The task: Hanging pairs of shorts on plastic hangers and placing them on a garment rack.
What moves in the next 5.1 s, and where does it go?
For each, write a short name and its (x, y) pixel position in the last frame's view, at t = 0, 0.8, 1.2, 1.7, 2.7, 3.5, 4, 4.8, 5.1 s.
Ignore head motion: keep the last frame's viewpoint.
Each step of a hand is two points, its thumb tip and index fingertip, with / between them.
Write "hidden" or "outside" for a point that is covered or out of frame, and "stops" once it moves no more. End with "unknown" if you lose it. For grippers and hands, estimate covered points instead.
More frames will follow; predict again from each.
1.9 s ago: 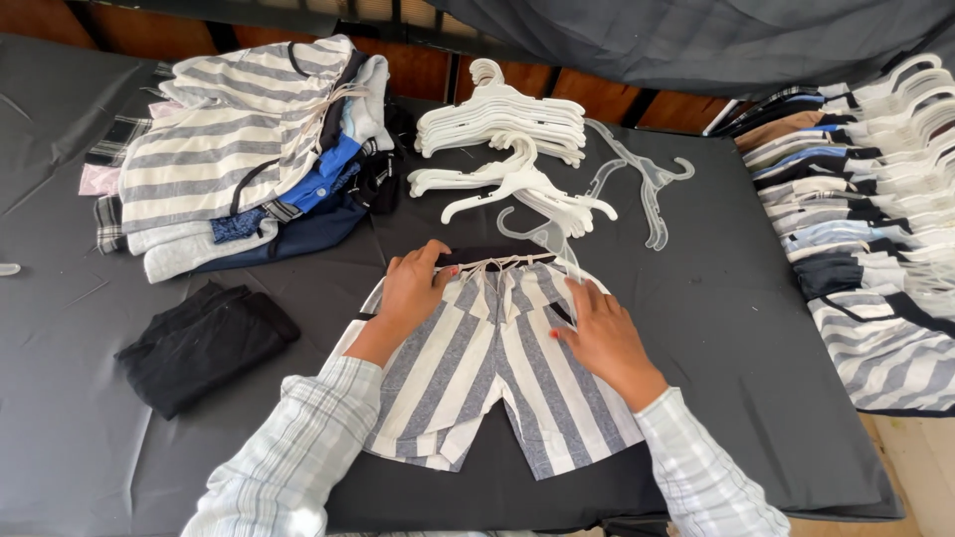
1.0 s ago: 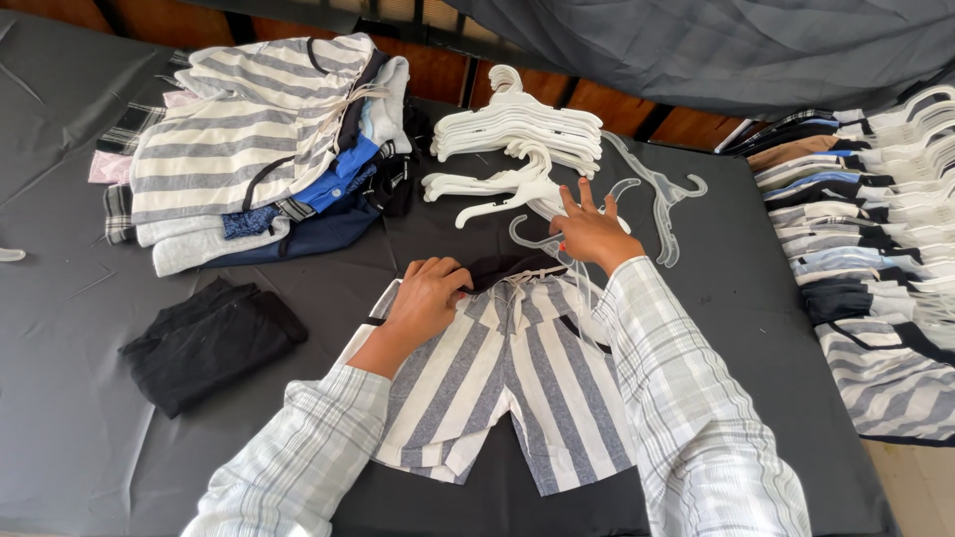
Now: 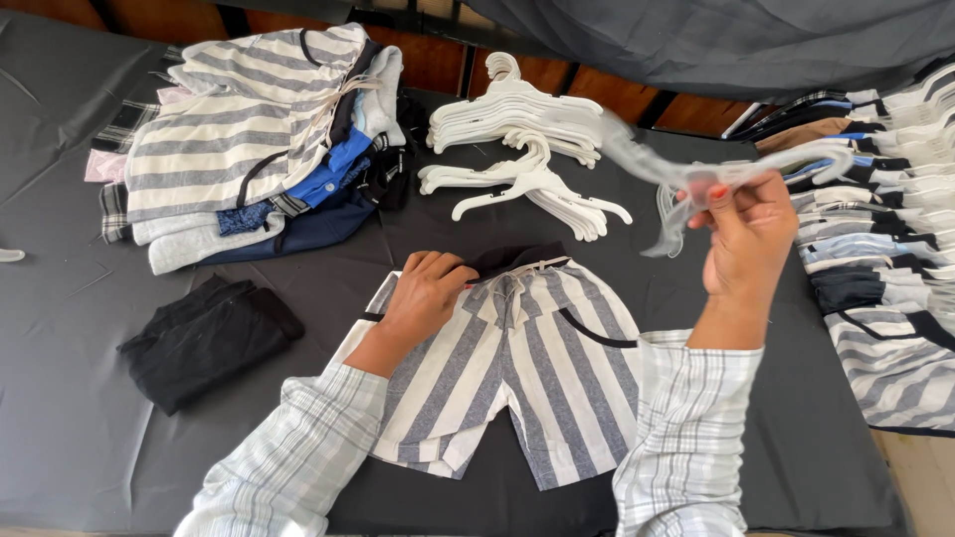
grey and white striped shorts: (504, 358) (514, 368) (522, 369) (516, 374) (489, 355) (496, 350) (497, 347) (500, 345) (501, 336)
clear plastic hanger: (701, 179) (613, 222) (591, 246) (606, 249) (597, 253) (555, 256) (546, 238) (548, 225) (568, 215)
left hand: (453, 277)/(474, 275) (509, 301)/(511, 304) (496, 280)/(512, 286) (484, 277)/(496, 282) (434, 246)/(426, 245) (481, 280)/(472, 273) (459, 269)/(448, 249) (456, 252)/(451, 242) (453, 265)/(446, 224)
right hand: (715, 178)/(724, 187) (651, 217)/(646, 208) (590, 246)/(602, 248) (603, 257)/(614, 249) (598, 264)/(616, 263) (552, 262)/(565, 256) (597, 232)/(585, 223) (570, 236)/(570, 248) (594, 228)/(592, 244)

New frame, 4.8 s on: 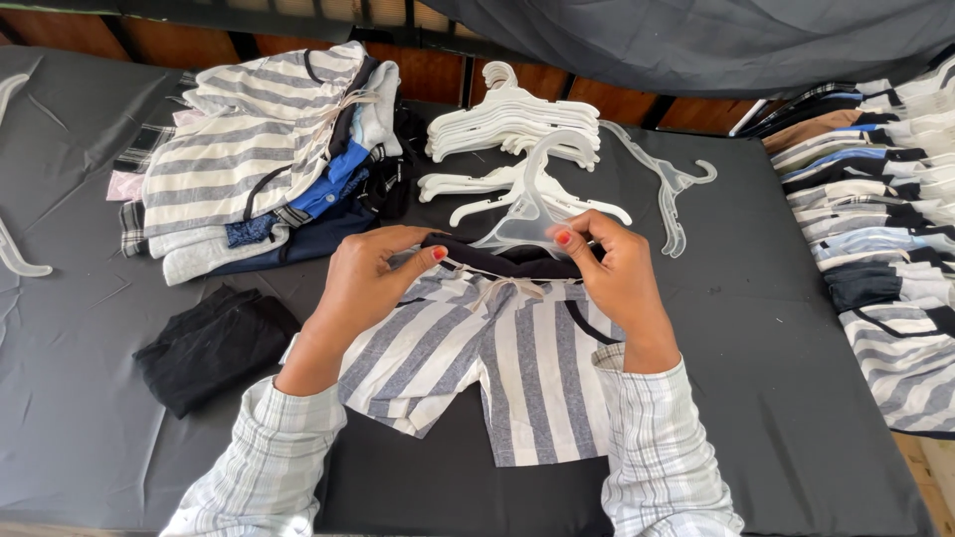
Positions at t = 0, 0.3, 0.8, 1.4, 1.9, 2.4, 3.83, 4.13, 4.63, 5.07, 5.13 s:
grey and white striped shorts: (486, 340) (486, 331) (484, 325) (499, 317) (503, 311) (536, 280) (617, 242) (741, 265) outside hidden hidden
clear plastic hanger: (528, 221) (545, 210) (509, 201) (521, 195) (547, 202) (662, 163) (825, 113) outside outside hidden hidden
left hand: (439, 251)/(435, 242) (436, 264)/(429, 224) (423, 250)/(414, 251) (423, 250)/(417, 228) (427, 257)/(434, 242) (424, 269)/(427, 242) (406, 222)/(404, 235) (495, 211)/(481, 226) (750, 278)/(728, 286) (849, 376)/(884, 357) (847, 391)/(880, 371)
right hand: (551, 230)/(552, 241) (574, 221)/(573, 237) (601, 220)/(585, 202) (574, 249)/(593, 218) (577, 233)/(591, 231) (677, 194)/(684, 202) (823, 156)/(841, 167) (951, 190)/outside outside unknown

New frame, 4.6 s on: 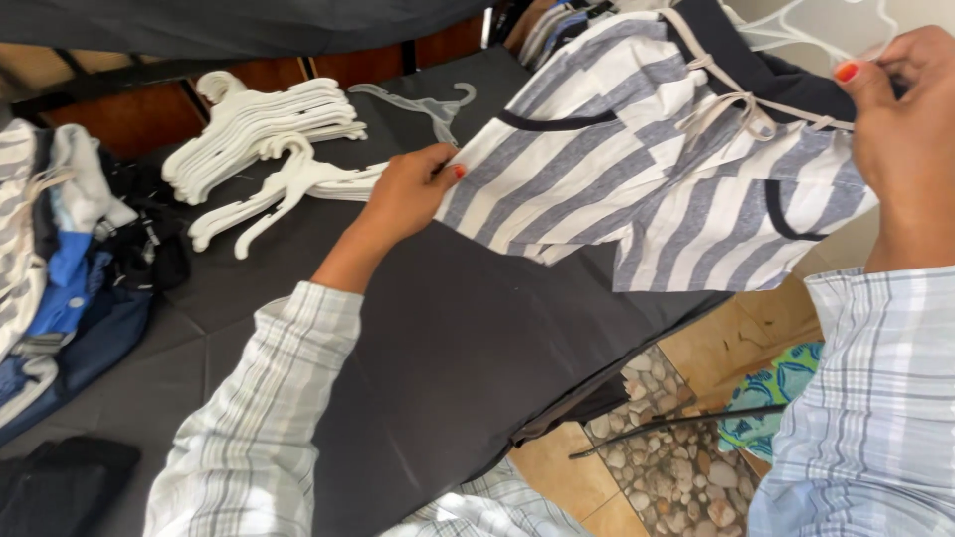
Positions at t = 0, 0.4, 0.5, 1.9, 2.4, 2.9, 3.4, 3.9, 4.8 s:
grey and white striped shorts: (657, 164) hidden hidden (721, 194) (711, 158) (700, 147) (668, 153) stops
clear plastic hanger: (828, 27) hidden hidden (778, 148) (722, 83) (704, 77) (669, 81) (669, 81) hidden
grey and white striped shorts: (15, 224) (15, 224) (15, 224) (15, 224) (15, 224) (15, 224) (15, 224) (15, 224) outside
left hand: (459, 166)/(448, 182) (583, 197)/(596, 169) (588, 209)/(600, 181) (570, 285)/(578, 267) (566, 283)/(574, 264) (563, 282)/(570, 266) (512, 271)/(519, 253) (324, 280)/(321, 255) outside

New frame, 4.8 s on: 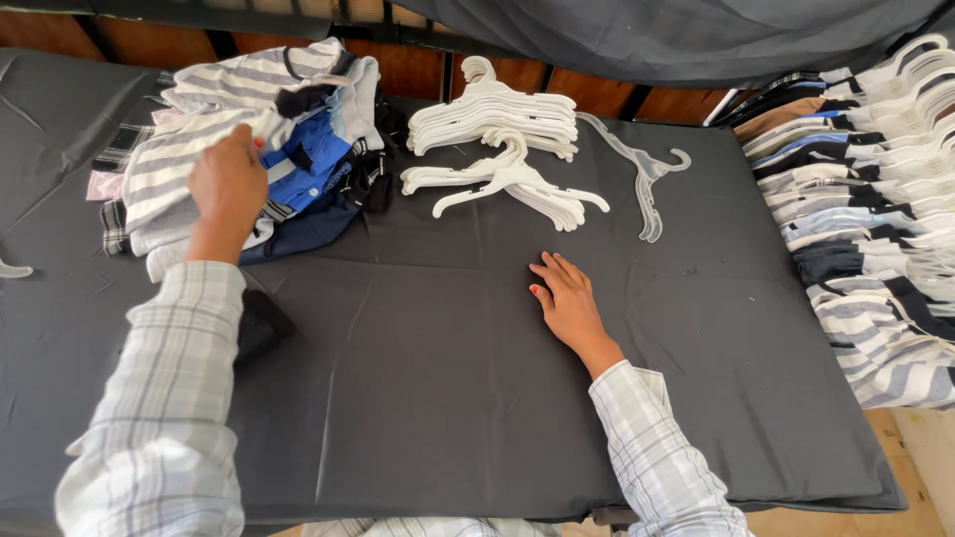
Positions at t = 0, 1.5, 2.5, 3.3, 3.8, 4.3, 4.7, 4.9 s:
grey and white striped shorts: (216, 131) (485, 344) (482, 341) (483, 334) (476, 335) stops
left hand: (255, 149)/(255, 156) (422, 335)/(419, 293) (437, 323)/(440, 283) (432, 317)/(436, 277) (464, 399)/(469, 350) (461, 419)/(457, 360) (461, 446)/(463, 390) (462, 444)/(463, 388)
right hand: (531, 286)/(531, 267) (586, 275)/(572, 248) (556, 325)/(550, 288) (545, 304)/(553, 271) (509, 379)/(504, 337) (508, 392)/(515, 344) (531, 395)/(531, 351) (504, 383)/(491, 360)

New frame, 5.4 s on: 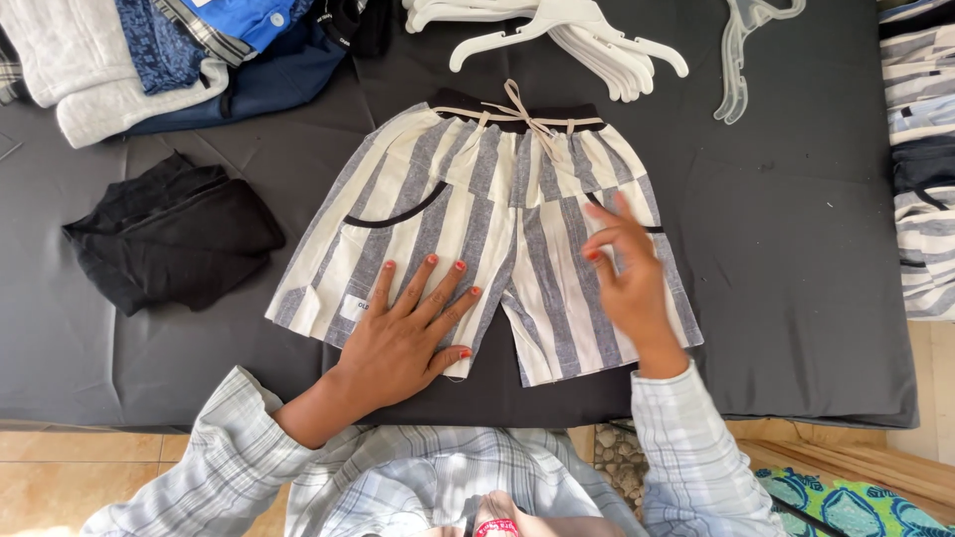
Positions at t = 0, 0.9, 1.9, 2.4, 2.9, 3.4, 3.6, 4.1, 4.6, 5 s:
grey and white striped shorts: (500, 239) (505, 241) (512, 227) (506, 235) (516, 233) (484, 232) (482, 237) (474, 237) (486, 223) (488, 227)
left hand: (470, 352)/(478, 290) (482, 348)/(492, 285) (488, 191)/(489, 141) (516, 298)/(523, 239) (528, 293)/(536, 238) (455, 176)/(463, 159) (422, 172)/(415, 161) (494, 190)/(494, 131) (482, 241)/(473, 169) (482, 262)/(471, 179)
right hand: (585, 247)/(589, 256) (518, 311)/(525, 253) (569, 190)/(582, 144) (582, 315)/(604, 272) (671, 276)/(701, 284) (497, 268)/(504, 251) (427, 315)/(417, 251) (489, 185)/(513, 131) (499, 172)/(517, 116) (484, 157)/(499, 103)

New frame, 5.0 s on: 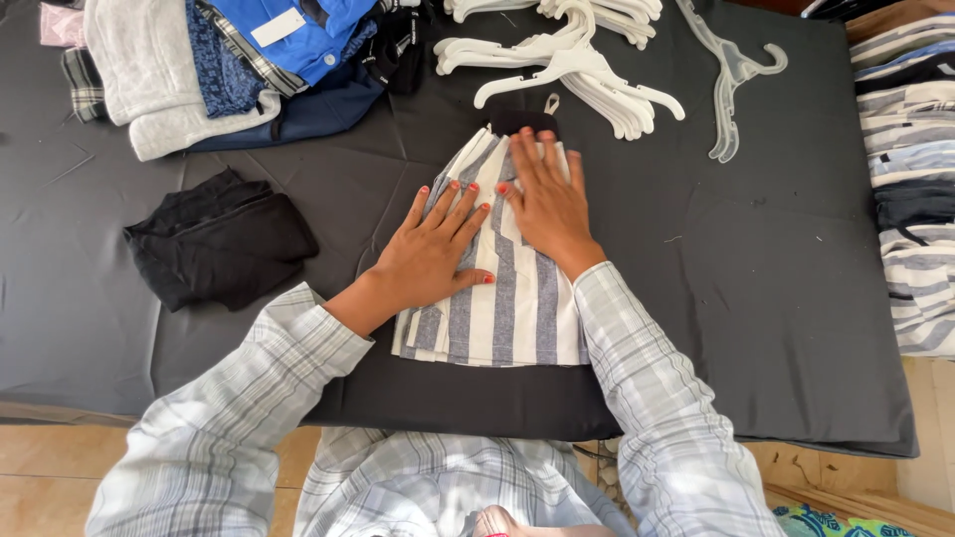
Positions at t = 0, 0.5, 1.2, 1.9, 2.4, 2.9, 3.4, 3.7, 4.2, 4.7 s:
grey and white striped shorts: (500, 249) (497, 248) (496, 250) (493, 251) (492, 245) (491, 252) (491, 253) (613, 224) (513, 248) (506, 246)
left hand: (494, 280)/(486, 205) (491, 287)/(484, 207) (466, 372)/(473, 303) (478, 296)/(475, 230) (500, 230)/(491, 170) (561, 218)/(562, 192) (582, 169)/(556, 176) (640, 97)/(592, 104) (479, 174)/(481, 122) (502, 211)/(504, 166)
right hand: (498, 186)/(512, 140) (497, 268)/(499, 219) (493, 353)/(484, 299) (506, 269)/(517, 214) (487, 247)/(504, 200) (534, 325)/(554, 287) (543, 324)/(564, 311) (656, 311)/(672, 303) (541, 297)/(541, 262) (510, 203)/(523, 159)

